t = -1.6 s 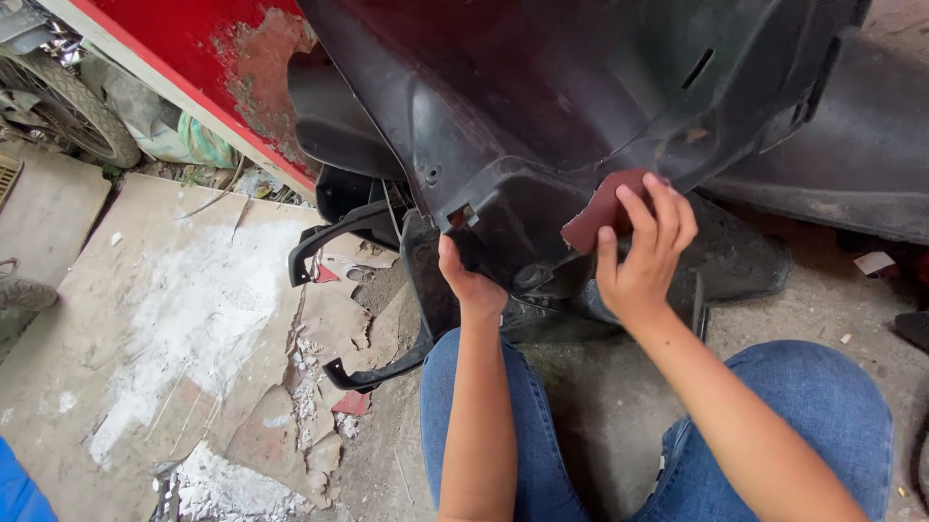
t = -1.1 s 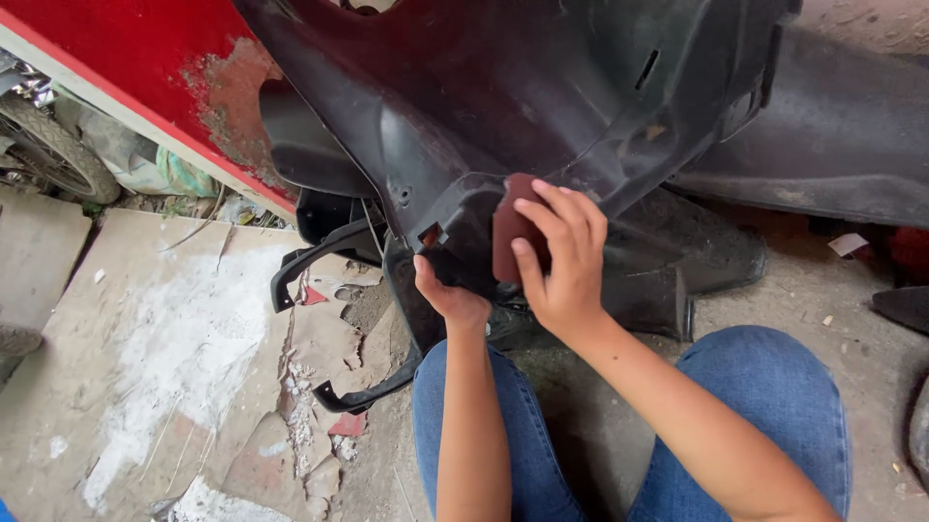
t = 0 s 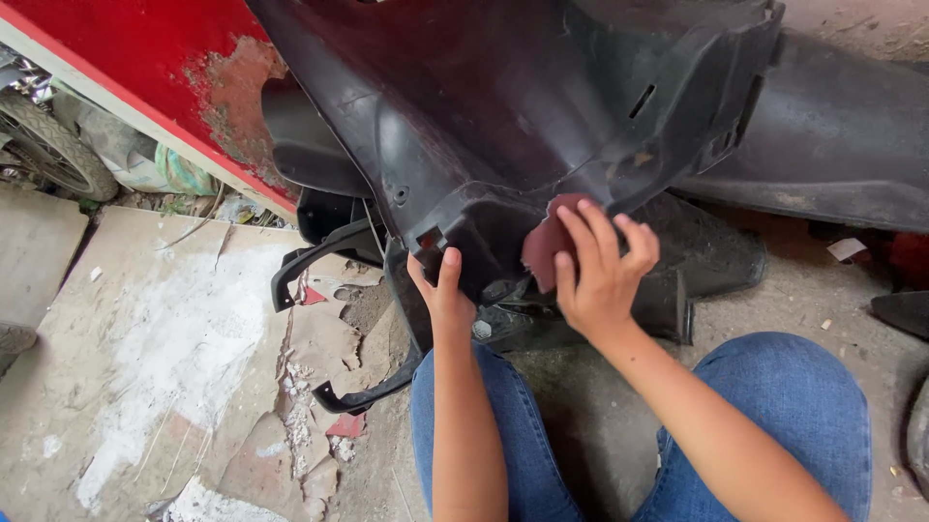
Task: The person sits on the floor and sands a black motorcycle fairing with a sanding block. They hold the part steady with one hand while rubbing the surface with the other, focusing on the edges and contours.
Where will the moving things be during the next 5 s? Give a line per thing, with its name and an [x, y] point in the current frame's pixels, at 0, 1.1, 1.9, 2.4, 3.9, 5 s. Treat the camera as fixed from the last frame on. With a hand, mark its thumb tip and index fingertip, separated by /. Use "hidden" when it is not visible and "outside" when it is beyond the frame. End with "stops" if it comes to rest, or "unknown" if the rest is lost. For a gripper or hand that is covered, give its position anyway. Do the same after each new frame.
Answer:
reddish-brown sandpaper: [556, 241] [569, 233] [587, 216] [625, 198] [698, 148] [718, 102]
left hand: [450, 254]/[425, 229] [416, 257]/[431, 224] [396, 260]/[417, 226] [393, 265]/[413, 233] [383, 266]/[405, 231] [378, 268]/[396, 239]
right hand: [564, 245]/[572, 210] [555, 256]/[583, 217] [570, 247]/[599, 206] [604, 223]/[644, 182] [682, 162]/[713, 135] [677, 148]/[714, 99]

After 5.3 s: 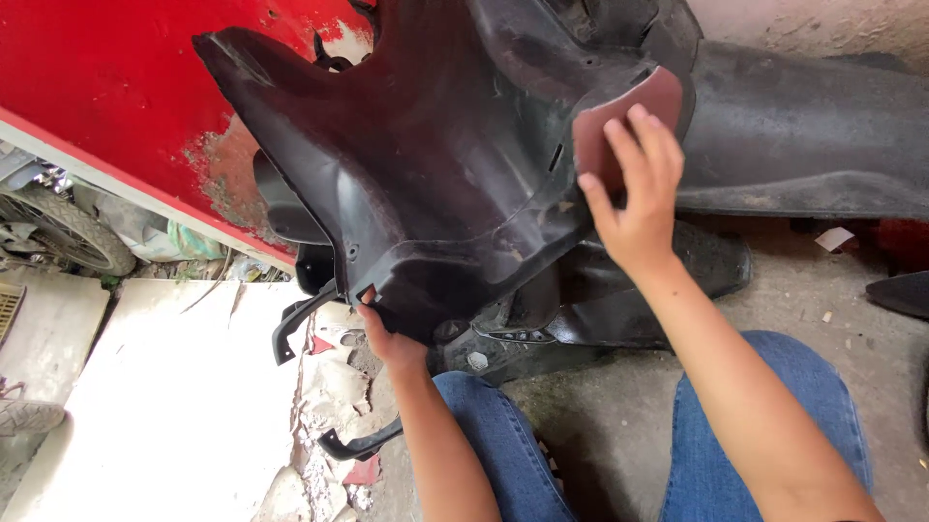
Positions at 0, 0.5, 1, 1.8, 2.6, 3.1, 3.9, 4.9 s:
reddish-brown sandpaper: [626, 126] [640, 122] [628, 125] [625, 126] [603, 160] [651, 145] [617, 177] [626, 185]
right hand: [584, 179]/[610, 130] [599, 164]/[634, 113] [595, 174]/[614, 133] [573, 182]/[621, 118] [571, 198]/[603, 150] [611, 182]/[653, 136] [585, 218]/[615, 175] [606, 206]/[661, 169]

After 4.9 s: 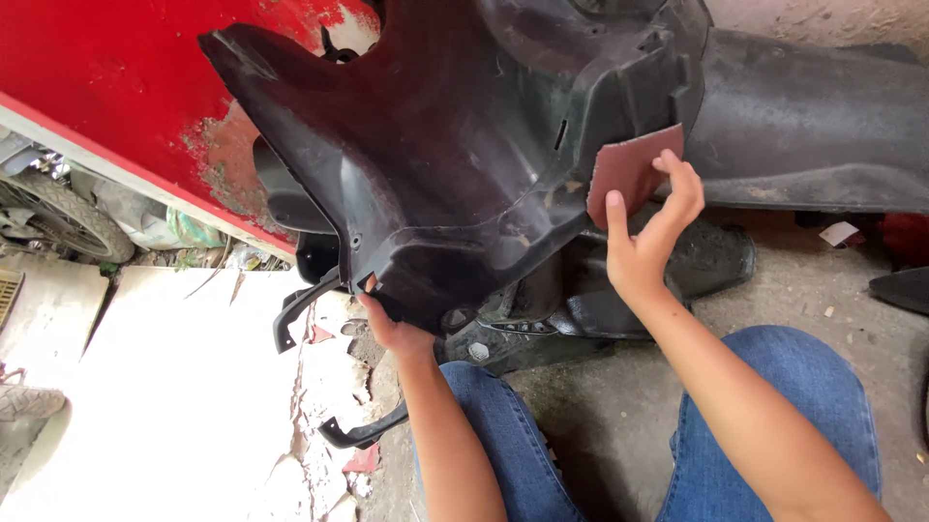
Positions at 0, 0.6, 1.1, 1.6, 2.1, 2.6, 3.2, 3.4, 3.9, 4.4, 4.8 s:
reddish-brown sandpaper: [633, 175] [634, 179] [639, 176] [608, 177] [640, 137] [623, 124] [616, 139] [653, 120] [637, 130] [642, 137] [619, 153]
left hand: [357, 300]/[375, 264] [361, 298]/[380, 265] [358, 298]/[380, 259] [366, 300]/[386, 258] [374, 299]/[390, 258] [373, 302]/[390, 261] [368, 304]/[382, 263] [373, 298]/[388, 265] [374, 302]/[387, 267] [371, 288]/[398, 255] [376, 290]/[405, 256]
right hand: [612, 196]/[670, 158] [584, 205]/[653, 157] [595, 195]/[670, 159] [564, 211]/[629, 161] [593, 174]/[656, 127] [601, 163]/[643, 109] [593, 179]/[638, 120] [635, 150]/[687, 103] [611, 168]/[650, 115] [627, 167]/[668, 119] [608, 183]/[646, 132]

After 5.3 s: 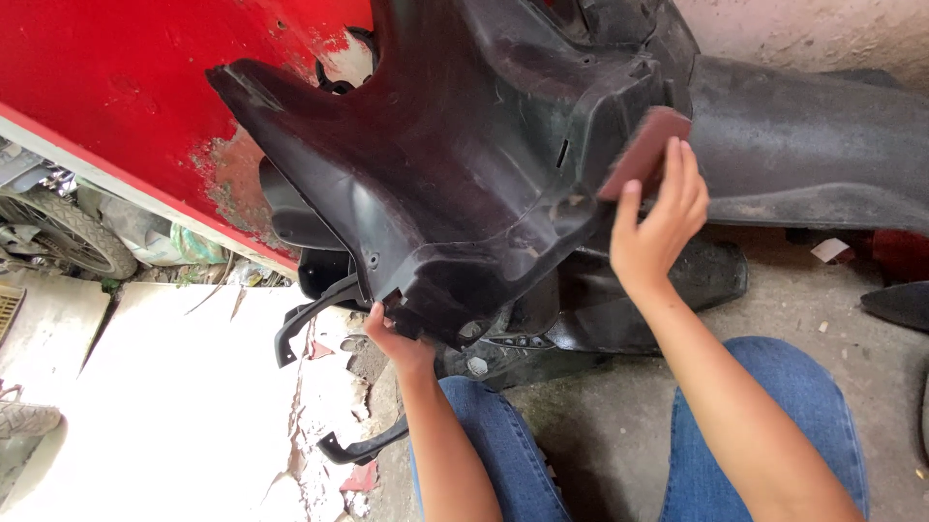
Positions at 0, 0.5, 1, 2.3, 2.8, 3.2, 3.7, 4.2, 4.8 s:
reddish-brown sandpaper: [644, 154] [612, 184] [648, 173] [637, 183] [612, 199] [596, 201] [601, 200] [547, 255] [526, 275]
left hand: [372, 307]/[394, 276] [384, 308]/[374, 282] [357, 310]/[380, 286] [364, 311]/[386, 276] [364, 309]/[386, 274] [377, 307]/[402, 280] [425, 308]/[413, 270] [410, 319]/[413, 271] [435, 305]/[424, 309]
right hand: [617, 189]/[658, 148] [587, 215]/[634, 174] [624, 200]/[668, 173] [645, 195]/[636, 175] [622, 207]/[613, 195] [611, 203]/[597, 182] [606, 207]/[596, 186] [558, 256]/[545, 244] [531, 278]/[519, 272]

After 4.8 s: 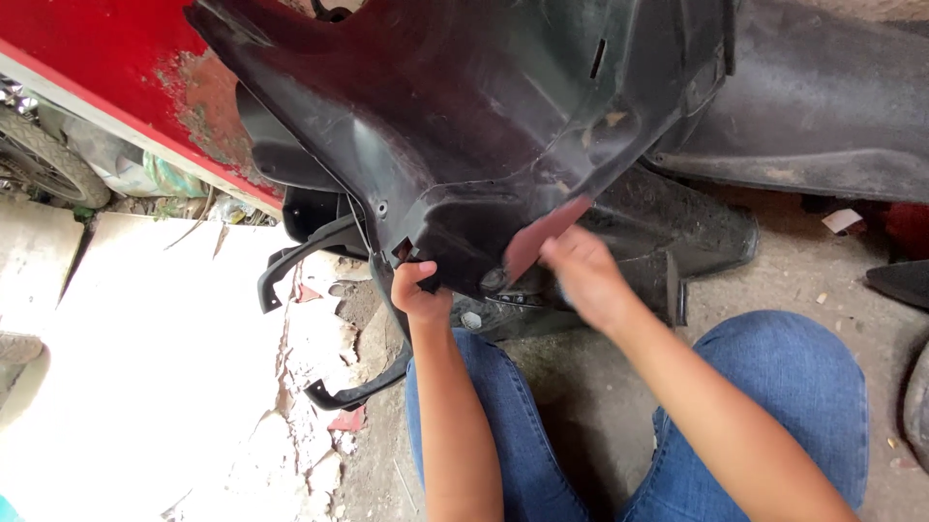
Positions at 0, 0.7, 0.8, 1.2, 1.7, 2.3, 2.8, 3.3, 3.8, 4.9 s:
black motorcycle fairing: [479, 75] [481, 80] [477, 77] [477, 79] [484, 85] [477, 83] [476, 77] [467, 71] [460, 80] [465, 84]
reddish-brown sandpaper: [543, 235] [530, 248] [501, 275] [511, 262] [601, 183] [562, 210] [638, 135] [614, 154] [568, 197] [639, 141]
left hand: [441, 261]/[430, 265] [427, 266]/[425, 235] [444, 259]/[428, 263] [375, 251]/[402, 207] [374, 254]/[399, 209] [375, 256]/[400, 217] [437, 260]/[388, 243] [415, 257]/[370, 244] [354, 262]/[375, 222] [384, 264]/[372, 231]
right hand: [548, 238]/[535, 231] [538, 251]/[527, 238] [516, 276]/[506, 259] [521, 269]/[507, 256] [594, 202]/[583, 193] [573, 217]/[557, 204] [640, 146]/[623, 141] [627, 164]/[613, 150] [584, 207]/[570, 190] [622, 167]/[609, 163]

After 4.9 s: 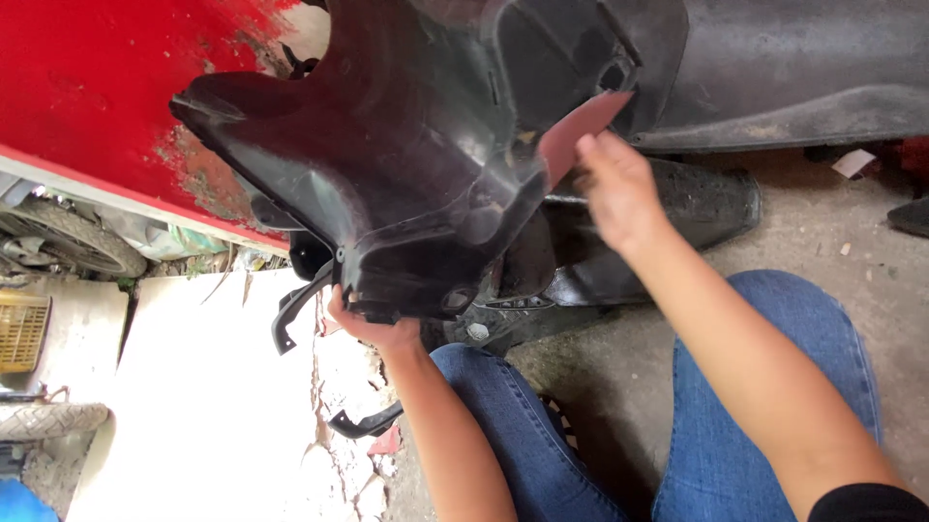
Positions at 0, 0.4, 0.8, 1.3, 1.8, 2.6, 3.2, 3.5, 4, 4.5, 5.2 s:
reddish-brown sandpaper: [579, 133] [560, 156] [553, 162] [502, 246] [508, 244] [518, 223] [498, 251] [484, 273] [508, 222] [608, 101] [628, 81]
left hand: [361, 294]/[345, 265] [404, 284]/[347, 284] [409, 276]/[359, 277] [417, 276]/[361, 277] [415, 280]/[366, 282] [415, 274]/[362, 275] [419, 277]/[364, 278] [412, 277]/[361, 274] [408, 278]/[354, 280] stops
right hand: [567, 162]/[557, 159] [557, 179]/[544, 175] [560, 169]/[546, 169] [516, 250]/[507, 241] [512, 252]/[502, 245] [532, 228]/[526, 228] [502, 264]/[501, 266] [497, 273]/[497, 273] [520, 226]/[520, 228] [619, 108]/[610, 111] [640, 85]/[626, 92]

